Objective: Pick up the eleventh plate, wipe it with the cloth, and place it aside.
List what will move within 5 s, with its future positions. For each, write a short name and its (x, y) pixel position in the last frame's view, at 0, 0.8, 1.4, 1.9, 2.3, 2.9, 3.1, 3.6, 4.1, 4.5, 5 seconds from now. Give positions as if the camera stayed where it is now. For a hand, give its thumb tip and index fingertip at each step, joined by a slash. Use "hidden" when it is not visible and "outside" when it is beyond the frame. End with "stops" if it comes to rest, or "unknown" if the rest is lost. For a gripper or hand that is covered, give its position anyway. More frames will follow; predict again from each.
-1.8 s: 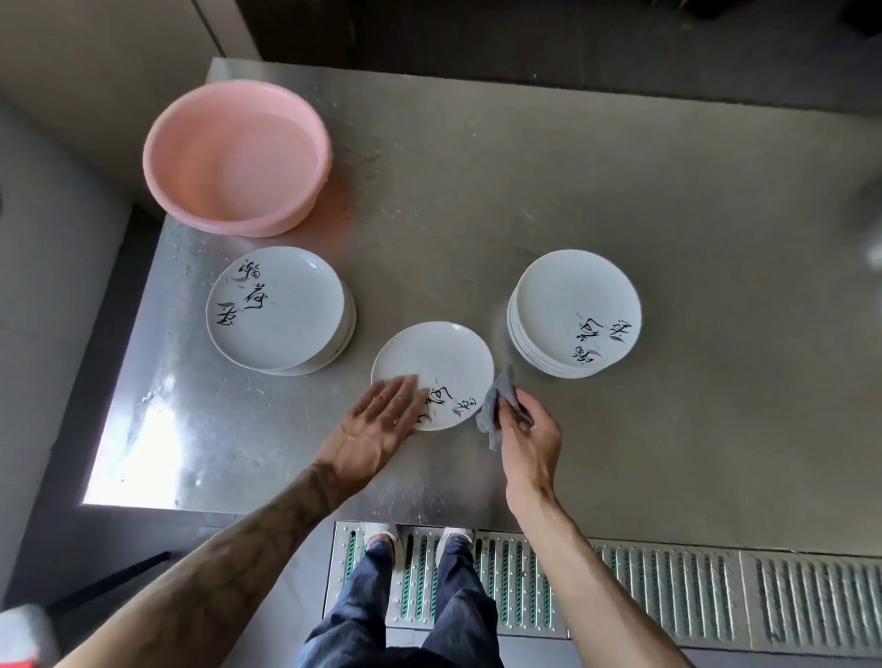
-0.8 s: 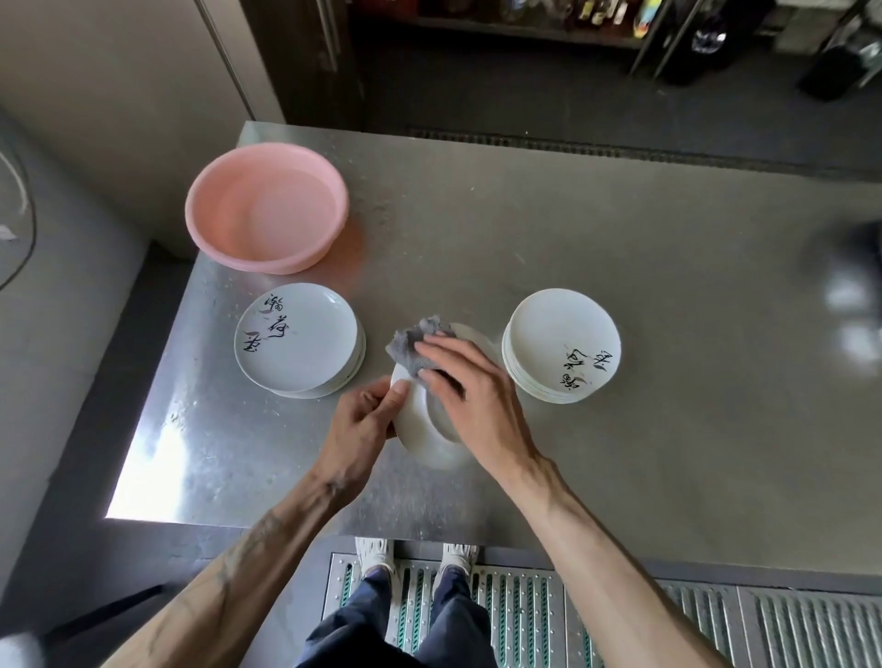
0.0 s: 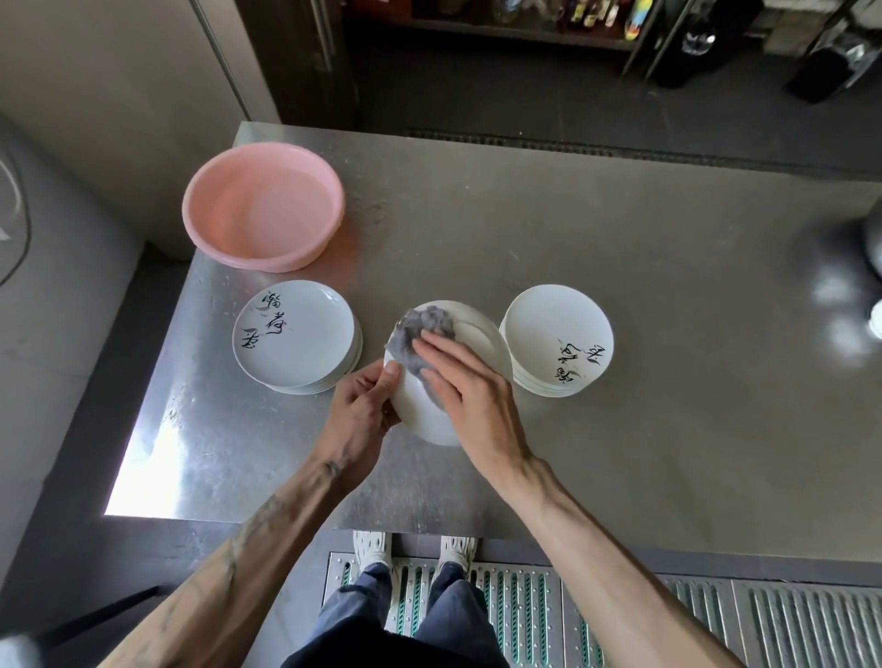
gray cloth: (419, 337) (462, 332) (414, 354) (440, 363) (471, 373) (500, 357) (487, 329) (470, 325) (530, 337) (581, 357) (615, 368)
white plate with calligraphy: (448, 372) (440, 378) (439, 357) (419, 343) (419, 341) (435, 364) (444, 377) (444, 384) (480, 355) (510, 341) (558, 335)
left hand: (399, 362)/(425, 370) (393, 371)/(419, 382) (398, 365)/(419, 361) (374, 351)/(400, 351) (367, 350)/(389, 342) (388, 365)/(413, 369) (399, 371)/(417, 387) (410, 371)/(425, 391) (458, 376)/(462, 372) (489, 382)/(502, 354) (531, 370)/(521, 318)
right hand: (434, 368)/(424, 337) (477, 338)/(469, 313) (420, 384)/(414, 355) (440, 393)/(441, 368) (475, 394)/(479, 366) (506, 356)/(500, 339) (491, 327)/(483, 311) (478, 323)/(466, 314) (528, 330)/(530, 334) (573, 344)/(582, 329) (609, 356)/(626, 345)

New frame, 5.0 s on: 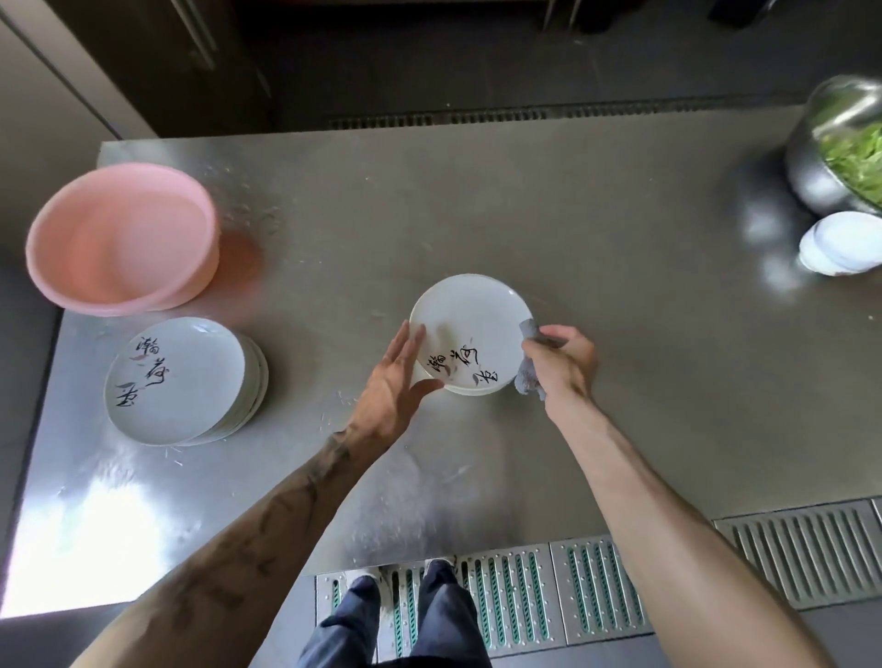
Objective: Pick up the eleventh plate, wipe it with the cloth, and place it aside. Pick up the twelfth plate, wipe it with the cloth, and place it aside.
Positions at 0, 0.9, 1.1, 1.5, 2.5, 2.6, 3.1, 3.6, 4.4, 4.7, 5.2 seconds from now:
gray cloth: (531, 358) (444, 360) (337, 361) (218, 350) (392, 416) (392, 418) (324, 396) (305, 411) (317, 421) (316, 431) (351, 386)
white plate with calligraphy: (175, 380) (175, 380) (175, 380) (169, 384) (346, 425) (348, 426) (352, 425) (345, 426) (349, 423) stops
left hand: (439, 377)/(421, 321) (390, 384)/(378, 345) (253, 396)/(252, 367) (121, 418)/(108, 402) (328, 464)/(287, 410) (327, 468)/(287, 415) (336, 471)/(287, 413) (332, 474)/(283, 413) (336, 475)/(288, 410) stops
right hand: (523, 347)/(538, 332) (445, 361)/(447, 345) (342, 356)/(335, 352) (218, 346)/(218, 344) (396, 421)/(386, 413) (394, 426)/(388, 414) (325, 414)/(321, 395) (311, 426)/(305, 407) (323, 438)/(313, 422) (322, 448)/(312, 435) (360, 410)/(348, 392)

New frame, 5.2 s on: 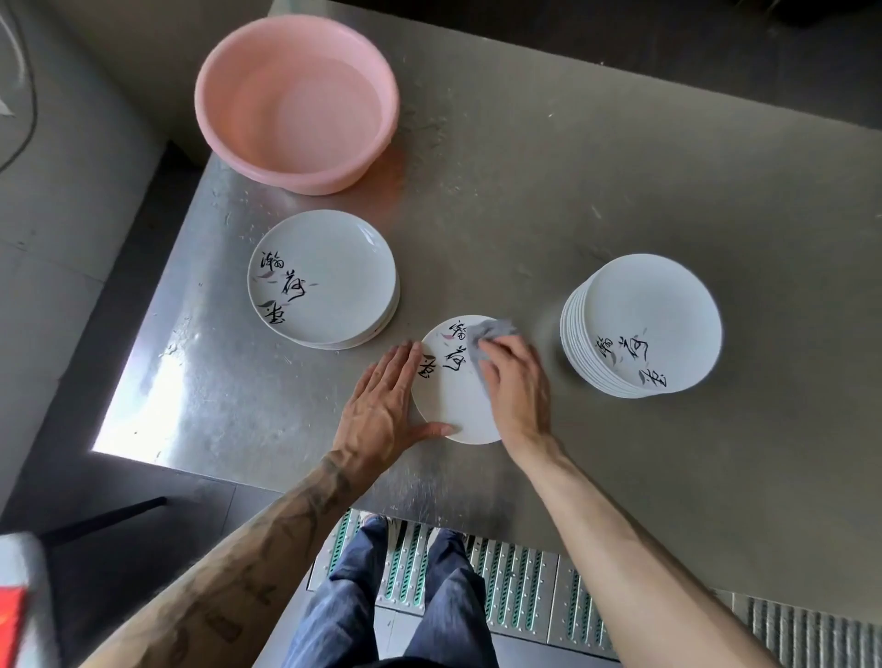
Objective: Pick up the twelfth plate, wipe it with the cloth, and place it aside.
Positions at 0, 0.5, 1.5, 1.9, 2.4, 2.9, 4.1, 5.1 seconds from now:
gray cloth: (487, 340) (441, 382) (447, 395) (455, 396) (474, 406) (507, 349) (515, 436) (512, 338)
white plate with calligraphy: (474, 379) (476, 379) (476, 378) (475, 378) (478, 382) (478, 384) (485, 394) (536, 391)
left hand: (457, 429)/(413, 343) (455, 430)/(414, 344) (456, 431)/(412, 343) (458, 430)/(412, 343) (456, 432)/(418, 340) (452, 429)/(419, 340) (452, 447)/(449, 365) (500, 388)/(514, 388)
right hand: (490, 369)/(481, 345) (450, 414)/(436, 396) (457, 422)/(446, 403) (460, 422)/(449, 404) (481, 440)/(470, 424) (534, 383)/(511, 357) (510, 456)/(512, 427) (533, 379)/(521, 342)

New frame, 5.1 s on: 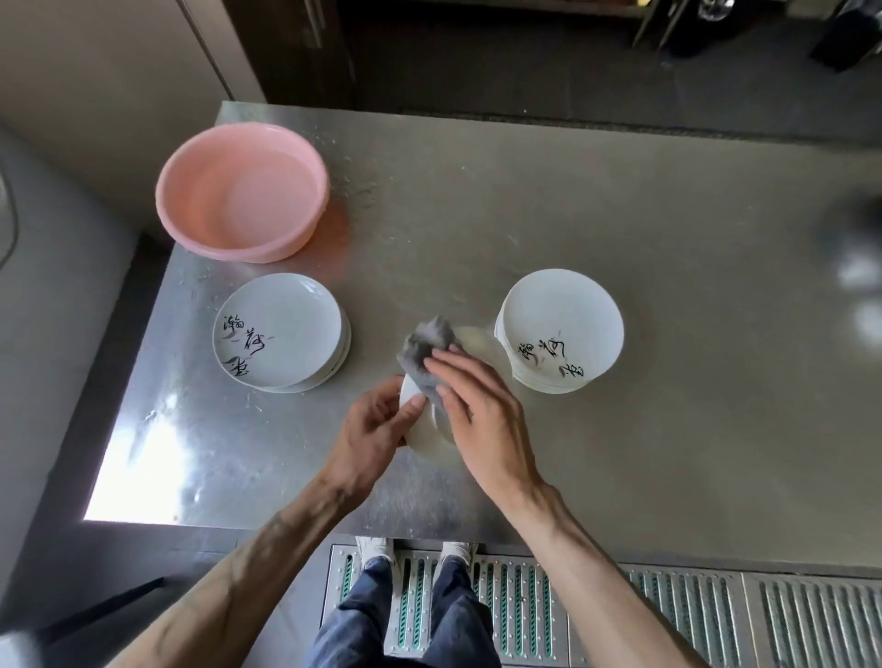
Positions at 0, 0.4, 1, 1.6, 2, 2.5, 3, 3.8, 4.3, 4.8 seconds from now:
gray cloth: (427, 353) (400, 364) (487, 362) (404, 365) (441, 348) (474, 340) (403, 351) (423, 357) (426, 355) (490, 306)
white plate with calligraphy: (456, 394) (446, 404) (435, 396) (442, 398) (436, 403) (424, 378) (435, 361) (411, 332) (409, 331) (425, 357)
left hand: (425, 395)/(439, 394) (411, 399)/(426, 390) (387, 395)/(407, 384) (391, 397)/(411, 380) (384, 393)/(408, 383) (371, 379)/(395, 361) (385, 364)/(404, 349) (365, 344)/(384, 335) (356, 344)/(376, 334) (373, 360)/(393, 355)
right hand: (450, 384)/(434, 355) (434, 389)/(405, 361) (501, 372)/(491, 345) (443, 400)/(417, 368) (471, 383)/(450, 348) (499, 354)/(484, 323) (433, 391)/(409, 358) (441, 403)/(430, 362) (441, 401)/(433, 362) (502, 313)/(485, 299)

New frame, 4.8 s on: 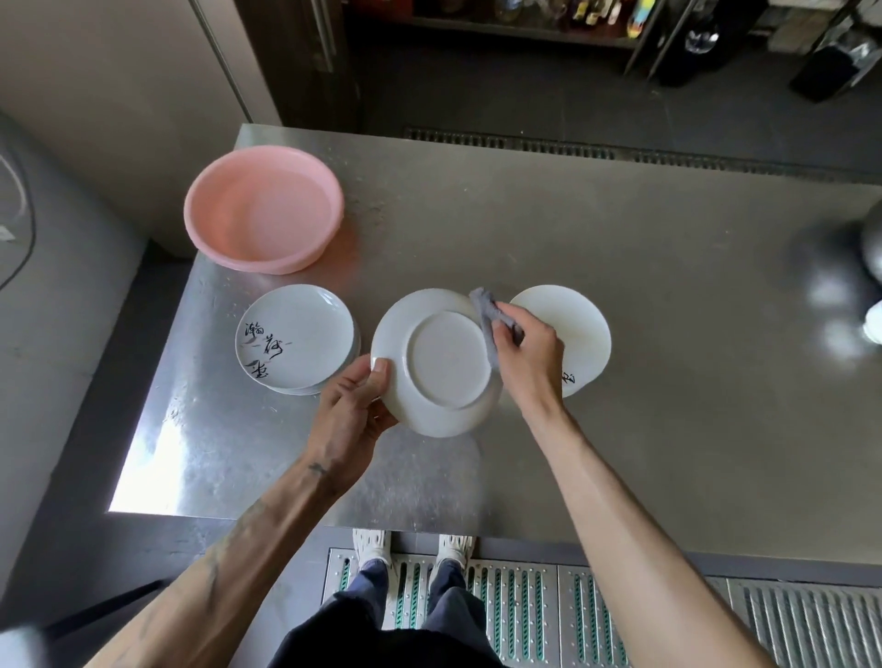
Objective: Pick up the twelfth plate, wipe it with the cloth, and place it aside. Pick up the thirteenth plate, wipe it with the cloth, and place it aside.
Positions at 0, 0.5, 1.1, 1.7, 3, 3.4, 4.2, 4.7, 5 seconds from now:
gray cloth: (492, 318) (503, 309) (595, 356) (606, 351) (348, 311) (344, 320) (482, 412) (459, 391) (401, 380)
white plate with calligraphy: (436, 362) (462, 351) (534, 328) (557, 329) stops
white plate with calligraphy: (295, 337) (295, 337) (295, 337) (295, 337) (294, 336) (297, 338) (433, 414) stops
left hand: (389, 363)/(406, 359) (441, 351)/(442, 374) (519, 367)/(525, 348) (530, 379)/(513, 310) (255, 355)/(239, 342) (258, 352)/(244, 336) (416, 446)/(390, 399) (430, 463)/(389, 383) (430, 462)/(387, 381)
right hand: (503, 324)/(487, 312) (513, 304)/(503, 306) (592, 351)/(602, 334) (605, 353)/(615, 336) (354, 325)/(352, 310) (350, 332)/(349, 317) (483, 420)/(483, 405) (468, 402)/(468, 389) (412, 395)/(407, 381)

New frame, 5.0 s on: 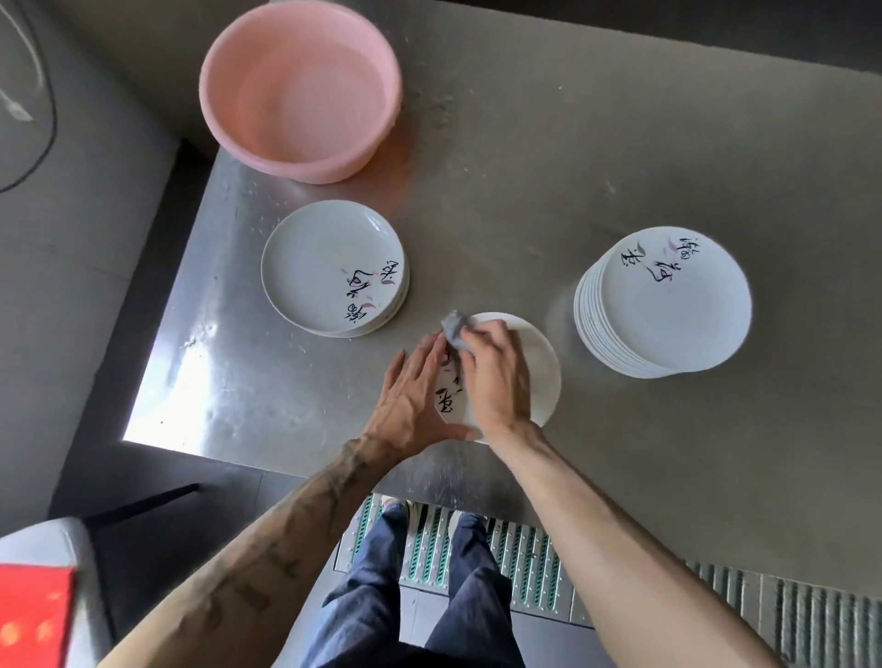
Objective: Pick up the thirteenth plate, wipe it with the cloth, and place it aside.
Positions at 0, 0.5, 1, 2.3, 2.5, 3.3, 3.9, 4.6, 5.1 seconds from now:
gray cloth: (456, 333) (450, 352) (452, 335) (451, 375) (451, 391) (447, 390) (464, 398) (511, 339) (507, 406)
right hand: (468, 353)/(463, 335) (454, 372)/(452, 349) (458, 354)/(458, 335) (458, 384)/(452, 361) (459, 398)/(449, 376) (455, 398)/(441, 380) (478, 413)/(466, 387) (544, 354)/(523, 336) (524, 424)/(516, 399)

